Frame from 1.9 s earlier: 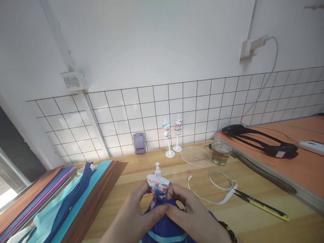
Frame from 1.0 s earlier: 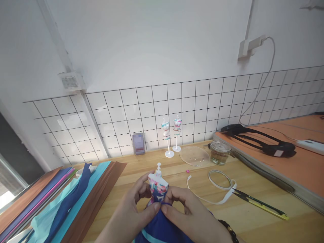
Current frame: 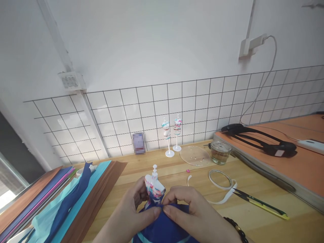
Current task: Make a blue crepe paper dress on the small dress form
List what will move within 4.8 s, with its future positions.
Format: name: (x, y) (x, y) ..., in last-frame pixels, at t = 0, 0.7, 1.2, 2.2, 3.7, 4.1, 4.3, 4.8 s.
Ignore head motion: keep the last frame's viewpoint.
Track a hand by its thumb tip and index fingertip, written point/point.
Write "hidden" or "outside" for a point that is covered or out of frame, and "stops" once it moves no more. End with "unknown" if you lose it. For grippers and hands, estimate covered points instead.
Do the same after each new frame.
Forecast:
small dress form with patterned bodice and blue skirt: (156, 199) (155, 200) (157, 201) (149, 193) (157, 202) (158, 203) (159, 204) (157, 201)
blue crepe paper strip with teal trim: (164, 229) (162, 229) (162, 229) (160, 209) (162, 232) (164, 232) (165, 233) (162, 230)
left hand: (162, 208)/(161, 196) (157, 210)/(159, 194) (159, 211)/(161, 194) (158, 193)/(154, 184) (160, 211)/(157, 174) (160, 213)/(157, 171) (163, 219)/(159, 170) (160, 212)/(158, 172)
right hand: (165, 208)/(162, 215) (164, 208)/(163, 216) (164, 209)/(161, 215) (165, 212)/(163, 201) (161, 221)/(169, 217) (163, 215)/(164, 216) (163, 215)/(163, 216) (165, 214)/(164, 216)

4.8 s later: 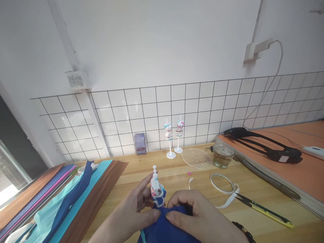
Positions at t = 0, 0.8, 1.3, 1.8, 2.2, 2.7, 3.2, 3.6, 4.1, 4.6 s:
small dress form with patterned bodice and blue skirt: (159, 202) (161, 205) (156, 201) (150, 192) (151, 192) (151, 192) (151, 194) (158, 199) stops
blue crepe paper strip with teal trim: (164, 231) (167, 234) (165, 226) (159, 205) (159, 205) (160, 206) (158, 215) (167, 228) stops
left hand: (162, 213)/(161, 173) (166, 220)/(161, 175) (162, 206)/(160, 175) (158, 190)/(152, 170) (160, 191)/(158, 185) (158, 193)/(154, 193) (156, 195)/(155, 191) (162, 207)/(163, 183) (160, 208)/(161, 173) (163, 211)/(163, 175)
right hand: (167, 215)/(165, 217) (165, 217)/(166, 214) (168, 211)/(165, 198) (167, 215)/(162, 221) (170, 215)/(161, 222) (165, 216)/(163, 228) (170, 216)/(165, 215) (167, 203)/(170, 209) (167, 207)/(169, 211) (167, 209)/(167, 212)

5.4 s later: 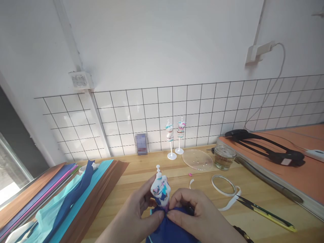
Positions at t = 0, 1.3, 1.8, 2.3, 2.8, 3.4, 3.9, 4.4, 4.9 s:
blue crepe paper strip with teal trim: (169, 232) (170, 222) (169, 224) (168, 223) (168, 225) (168, 225) (170, 223) (168, 222) (169, 226)
left hand: (165, 214)/(166, 174) (164, 200)/(159, 169) (162, 203)/(159, 170) (165, 206)/(162, 174) (165, 208)/(163, 175) (165, 204)/(164, 174) (170, 204)/(172, 182) (168, 204)/(168, 185) (167, 210)/(170, 186)
right hand: (168, 214)/(168, 215) (170, 206)/(169, 203) (169, 206)/(169, 211) (170, 206)/(169, 210) (170, 209)/(166, 213) (169, 209)/(170, 208) (169, 208)/(172, 206) (171, 207)/(167, 210) (171, 208)/(168, 209)

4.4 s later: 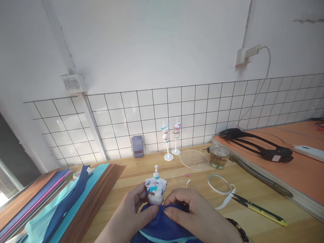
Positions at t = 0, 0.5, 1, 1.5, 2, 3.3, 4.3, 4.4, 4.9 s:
small dress form with patterned bodice and blue skirt: (156, 200) (157, 202) (158, 204) (159, 205) (146, 192) (150, 203) (139, 196) (141, 196) (146, 200)
blue crepe paper strip with teal trim: (162, 225) (164, 229) (165, 231) (164, 228) (151, 207) (159, 229) (154, 216) (153, 221) (161, 214)
left hand: (162, 206)/(163, 187) (162, 213)/(165, 188) (164, 216)/(166, 192) (160, 205)/(167, 187) (154, 189)/(150, 179) (157, 211)/(157, 183) (135, 201)/(134, 165) (141, 200)/(138, 166) (152, 206)/(154, 188)
right hand: (166, 210)/(162, 213) (166, 211)/(163, 212) (162, 215)/(162, 212) (162, 214)/(166, 212) (161, 212)/(160, 215) (163, 221)/(163, 217) (174, 231)/(167, 222) (175, 219)/(165, 212) (164, 199)/(163, 203)

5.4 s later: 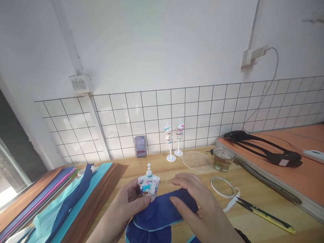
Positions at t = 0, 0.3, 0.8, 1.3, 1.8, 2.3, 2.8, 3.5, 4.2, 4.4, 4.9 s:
small dress form with patterned bodice and blue skirt: (148, 197) (154, 202) (156, 202) (155, 203) (154, 203) (159, 202) (159, 198) (160, 201) (152, 193) (150, 191) (149, 190)
blue crepe paper strip with teal trim: (164, 210) (164, 222) (161, 224) (160, 225) (159, 225) (163, 228) (162, 226) (164, 228) (166, 204) (160, 204) (159, 207)
left hand: (155, 195)/(156, 186) (161, 205)/(165, 192) (161, 203)/(167, 192) (161, 205)/(164, 199) (160, 203)/(163, 201) (161, 207)/(164, 182) (159, 209)/(164, 181) (158, 211)/(163, 184) (156, 195)/(156, 181) (155, 191)/(156, 186) (154, 190)/(155, 191)
right hand: (174, 196)/(170, 184) (169, 213)/(163, 203) (167, 208)/(168, 215) (168, 211)/(166, 216) (168, 210)/(164, 213) (166, 213)/(165, 212) (167, 214)/(162, 212) (165, 211)/(164, 215) (169, 205)/(164, 191) (165, 212)/(160, 208) (164, 216)/(158, 223)

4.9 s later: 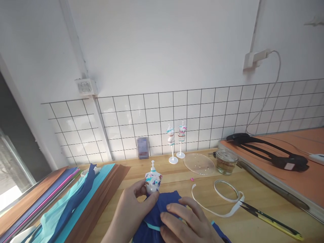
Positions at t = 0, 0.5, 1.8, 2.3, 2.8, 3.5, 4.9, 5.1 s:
small dress form with patterned bodice and blue skirt: (153, 192) (158, 196) (159, 198) (158, 200) (162, 201) (166, 205) stops
blue crepe paper strip with teal trim: (163, 208) (170, 210) (171, 225) (166, 225) (166, 227) (174, 232) stops
left hand: (158, 191)/(159, 192) (163, 195)/(163, 194) (163, 203)/(165, 191) (160, 202)/(152, 170) (163, 207)/(159, 172) (165, 218)/(160, 175) (166, 215)/(161, 176) (167, 214)/(162, 176)
right hand: (168, 217)/(162, 224) (166, 219)/(163, 232) (171, 216)/(171, 218) (170, 219)/(167, 221) (171, 220)/(166, 224) (172, 216)/(167, 216) (174, 215)/(174, 220) (175, 216)/(176, 221)

